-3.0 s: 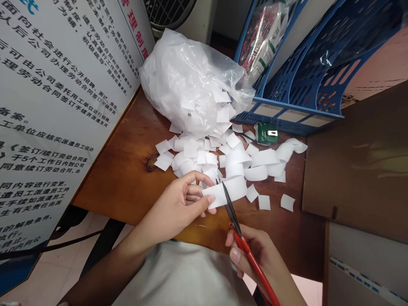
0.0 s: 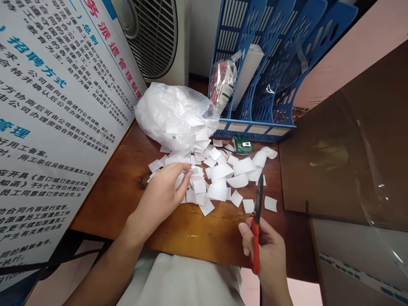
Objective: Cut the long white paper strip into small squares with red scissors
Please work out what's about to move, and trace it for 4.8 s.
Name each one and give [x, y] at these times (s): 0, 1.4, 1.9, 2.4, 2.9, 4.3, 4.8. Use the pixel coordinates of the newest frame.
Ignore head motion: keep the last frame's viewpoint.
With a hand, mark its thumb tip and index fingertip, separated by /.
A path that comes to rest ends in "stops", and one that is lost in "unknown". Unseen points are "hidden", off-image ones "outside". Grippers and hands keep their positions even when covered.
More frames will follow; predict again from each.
red-handled scissors: [256, 224] [255, 215] [273, 208] [267, 209] [263, 211] [264, 213] [266, 244]
long white paper strip: [222, 177] [234, 190] [235, 193] [232, 194] [230, 194] [230, 194] [220, 188]
left hand: [191, 176]/[192, 175] [226, 209]/[225, 215] [226, 210]/[226, 213] [227, 204]/[227, 196] [227, 211]/[221, 203] [225, 205]/[224, 201] [209, 198]/[209, 196]
right hand: [238, 222]/[245, 233] [234, 209]/[241, 218] [242, 202]/[252, 216] [233, 206]/[245, 216] [231, 208]/[242, 221] [231, 205]/[243, 217] [246, 246]/[249, 241]

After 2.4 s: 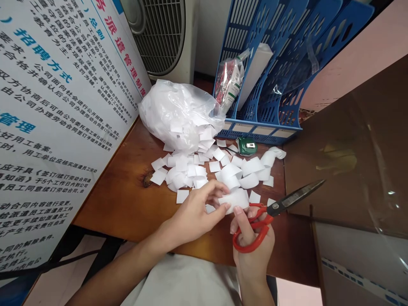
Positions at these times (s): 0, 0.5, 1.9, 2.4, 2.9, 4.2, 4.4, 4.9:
red-handled scissors: [272, 212] [268, 214] [269, 216] [269, 247] hidden [233, 245] stops
long white paper strip: [236, 196] [233, 195] [233, 195] [224, 189] stops
left hand: [231, 206]/[231, 197] [231, 213]/[225, 204] [229, 207]/[227, 202] [212, 199]/[212, 196] [213, 200]/[212, 199] stops
right hand: [237, 207]/[248, 218] [235, 210]/[245, 223] [235, 207]/[247, 219] [249, 248]/[252, 243] unknown

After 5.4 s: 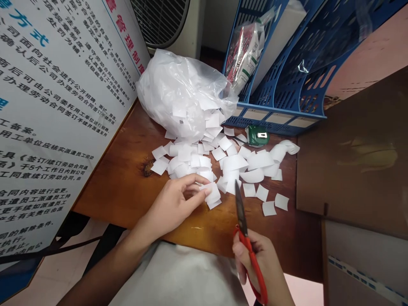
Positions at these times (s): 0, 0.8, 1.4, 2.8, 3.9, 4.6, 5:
red-handled scissors: [245, 236] [258, 220] [281, 228] [294, 212] [299, 217] [288, 213] [292, 214]
long white paper strip: [233, 172] [250, 181] [260, 175] [246, 199] [255, 197] [248, 198] [250, 198]
left hand: [212, 191]/[211, 189] [250, 190]/[241, 190] [264, 196]/[259, 196] [238, 221]/[237, 222] [252, 209]/[247, 204] [246, 215]/[243, 208] [248, 216]/[247, 205]
right hand: [229, 239]/[237, 255] [244, 217]/[241, 230] [264, 221]/[249, 232] [255, 209]/[265, 218] [256, 207]/[267, 217] [246, 211]/[263, 217] [248, 210]/[264, 219]

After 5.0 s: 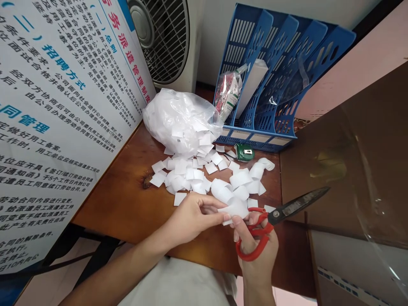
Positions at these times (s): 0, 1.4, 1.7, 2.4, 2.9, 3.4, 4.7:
red-handled scissors: [272, 219] [268, 246] [260, 247] [241, 249] [229, 251] [227, 250] [223, 254]
long white paper strip: [236, 206] [218, 198] stops
left hand: [233, 221]/[234, 213] [207, 209]/[206, 202] [202, 208]/[201, 204] [205, 212]/[202, 207] stops
right hand: [235, 217]/[250, 226] [246, 258]/[250, 245] unknown

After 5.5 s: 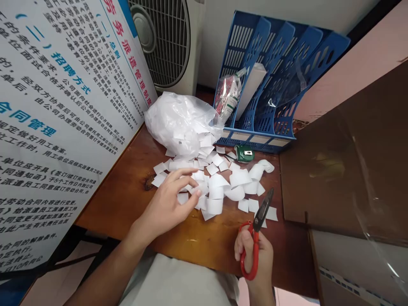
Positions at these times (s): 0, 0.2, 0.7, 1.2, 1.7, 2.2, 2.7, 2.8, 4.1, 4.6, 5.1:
red-handled scissors: [256, 227] [257, 228] [242, 222] [255, 218] [272, 209] [275, 208] [269, 213] [269, 213] [249, 225] [235, 237] [221, 249]
long white paper strip: [217, 191] [217, 194] [221, 198] [230, 210] [229, 207] [232, 208] [234, 206] [234, 205] [214, 200] [207, 202] [204, 201]
left hand: [201, 194]/[198, 195] [211, 215]/[209, 218] [220, 220]/[217, 223] [226, 221]/[222, 222] [215, 226]/[212, 225] [220, 217]/[217, 219] [230, 213]/[227, 205] [231, 212]/[227, 208] [209, 209]/[210, 208] [201, 210]/[202, 207] [200, 212]/[198, 209]
right hand: [241, 226]/[243, 241] [241, 227]/[242, 239] [228, 219]/[229, 232] [242, 217]/[233, 230] [241, 209]/[249, 220] [244, 206]/[250, 220] [237, 208]/[247, 222] [237, 210]/[247, 222] [230, 231]/[240, 237] unknown

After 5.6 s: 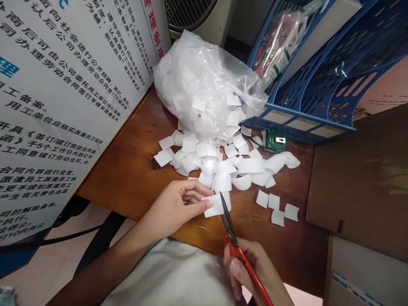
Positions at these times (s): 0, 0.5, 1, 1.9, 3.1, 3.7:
red-handled scissors: [235, 245] [232, 244] [231, 246] [264, 244] [294, 255] [294, 255]
long white paper strip: [221, 191] [222, 192] [222, 191] [225, 180] [242, 174] [237, 184]
left hand: [215, 202]/[213, 198] [215, 203]/[213, 199] [215, 202]/[213, 199] [208, 196]/[209, 191] [197, 166]/[199, 167] [206, 159]/[204, 153]
right hand: [229, 257]/[228, 269] [224, 258]/[229, 272] [222, 259]/[227, 274] [246, 253]/[259, 266] [239, 192]/[244, 178] [253, 193]/[244, 185]

